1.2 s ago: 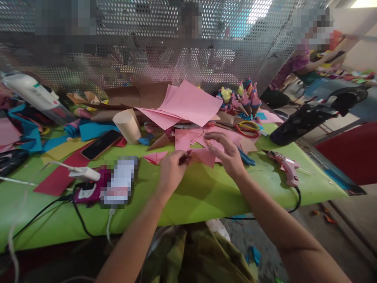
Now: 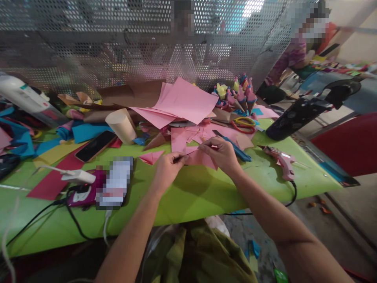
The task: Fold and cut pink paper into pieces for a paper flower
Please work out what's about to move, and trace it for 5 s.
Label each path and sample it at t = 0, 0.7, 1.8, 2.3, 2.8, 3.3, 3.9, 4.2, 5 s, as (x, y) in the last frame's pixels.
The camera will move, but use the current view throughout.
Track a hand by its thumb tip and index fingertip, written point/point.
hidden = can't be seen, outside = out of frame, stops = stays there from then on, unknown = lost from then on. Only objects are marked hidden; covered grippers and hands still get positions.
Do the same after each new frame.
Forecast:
folded pink paper sheet: (199, 158) (191, 153) (185, 151) (184, 152) (186, 152) (189, 157) (190, 157) (191, 155) (197, 163)
left hand: (191, 158)/(190, 159) (188, 153)/(183, 156) (182, 156)/(181, 154) (178, 157)/(176, 153) (182, 155)/(180, 155) (189, 159)/(189, 155) (188, 155)/(187, 155) (190, 156)/(189, 153) (185, 156)/(188, 153)
right hand: (199, 146)/(200, 151) (193, 158)/(186, 148) (195, 156)/(184, 155) (194, 155)/(185, 155) (191, 157)/(179, 152) (188, 156)/(187, 152) (190, 153)/(190, 154) stops

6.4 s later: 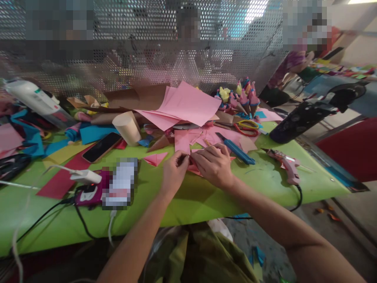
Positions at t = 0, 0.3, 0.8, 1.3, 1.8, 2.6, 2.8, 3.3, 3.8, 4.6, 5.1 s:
folded pink paper sheet: (194, 167) (193, 168) (193, 168) (200, 166) (210, 164) (209, 166) (208, 167) stops
left hand: (189, 157)/(190, 161) (188, 158)/(189, 161) (188, 155)/(188, 161) (185, 156)/(187, 161) (191, 158)/(195, 158) (190, 154)/(188, 152) (192, 155)/(192, 156) (193, 156)/(194, 149) (194, 157)/(194, 156) (194, 158)/(193, 159) (193, 155)/(193, 160)
right hand: (193, 158)/(191, 158) (192, 159)/(189, 160) (191, 160)/(188, 159) (200, 153)/(194, 155) (204, 154)/(198, 153) (200, 155)/(202, 157) (199, 155)/(200, 157) (196, 154)/(198, 158) stops

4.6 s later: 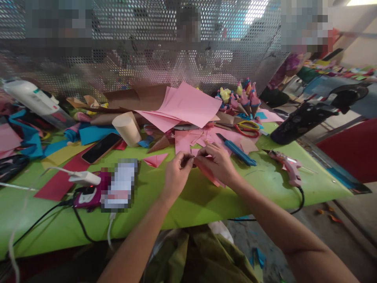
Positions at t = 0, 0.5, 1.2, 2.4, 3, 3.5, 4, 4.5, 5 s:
folded pink paper sheet: (208, 171) (206, 169) (206, 169) (204, 166) (205, 163) (203, 161) (207, 160) (207, 158) (205, 158)
left hand: (194, 159)/(193, 161) (194, 156)/(194, 161) (195, 158)/(194, 162) (196, 159)/(191, 157) (195, 159)/(193, 158) (197, 159)/(194, 158) (187, 153)/(186, 154) (188, 153)/(186, 154) (193, 156)/(193, 156)
right hand: (195, 155)/(198, 161) (196, 155)/(199, 161) (195, 157)/(199, 161) (195, 156)/(199, 160) (195, 156)/(199, 160) (196, 156)/(197, 160) (202, 154)/(202, 145) (201, 154)/(205, 154) (199, 156)/(203, 156)

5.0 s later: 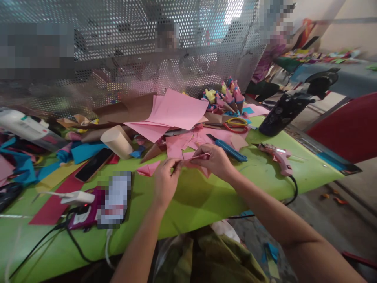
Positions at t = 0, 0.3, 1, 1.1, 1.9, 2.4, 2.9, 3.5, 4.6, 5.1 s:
folded pink paper sheet: (195, 161) (197, 164) (195, 165) (195, 166) (179, 149) (184, 149) (182, 151) (194, 168) stops
left hand: (183, 162)/(184, 161) (180, 162)/(183, 162) (187, 164)/(188, 170) (188, 167)/(188, 172) (173, 154)/(178, 161) (174, 156)/(182, 163) (176, 155)/(177, 170) (188, 167)/(189, 177) (184, 168)/(187, 173) (184, 172)/(188, 172)
right hand: (190, 160)/(194, 160) (190, 158)/(192, 157) (190, 159)/(190, 160) (189, 161)/(190, 162) (185, 159)/(186, 159) (184, 160)/(188, 162) (188, 154)/(192, 151) (186, 159)/(189, 162) (189, 160)/(192, 162) (190, 160)/(193, 161)

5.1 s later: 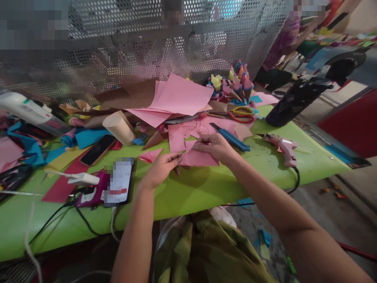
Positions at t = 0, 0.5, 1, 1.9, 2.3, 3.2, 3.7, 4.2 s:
folded pink paper sheet: (196, 157) (196, 154) (194, 157) (181, 145) (183, 147) (193, 155) (196, 157) (192, 157)
left hand: (185, 159)/(189, 160) (179, 152)/(181, 154) (185, 154)/(187, 158) (171, 144)/(174, 146) (174, 145)/(178, 146) (183, 148)/(186, 148) (188, 152)/(191, 150) (186, 150)/(189, 149)
right hand: (191, 147)/(194, 149) (195, 144)/(197, 146) (188, 150)/(190, 151) (192, 145)/(195, 135) (192, 146)/(191, 136) (195, 148)/(191, 144) (196, 145)/(189, 149) (191, 149)/(183, 146)

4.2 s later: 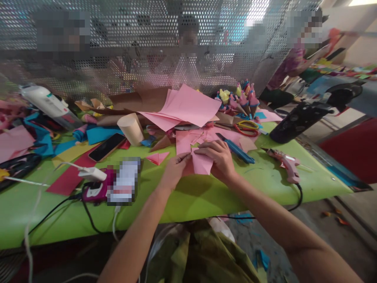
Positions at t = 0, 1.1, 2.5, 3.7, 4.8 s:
folded pink paper sheet: (200, 163) (190, 154) (196, 157) (196, 157) (189, 158)
left hand: (194, 155)/(197, 155) (180, 151)/(183, 145) (192, 156)/(197, 150) (191, 153)/(192, 153) (187, 150)/(182, 152)
right hand: (200, 155)/(192, 151) (191, 173)/(185, 149) (192, 153)/(194, 155) (194, 159)/(191, 156) (202, 152)/(201, 148)

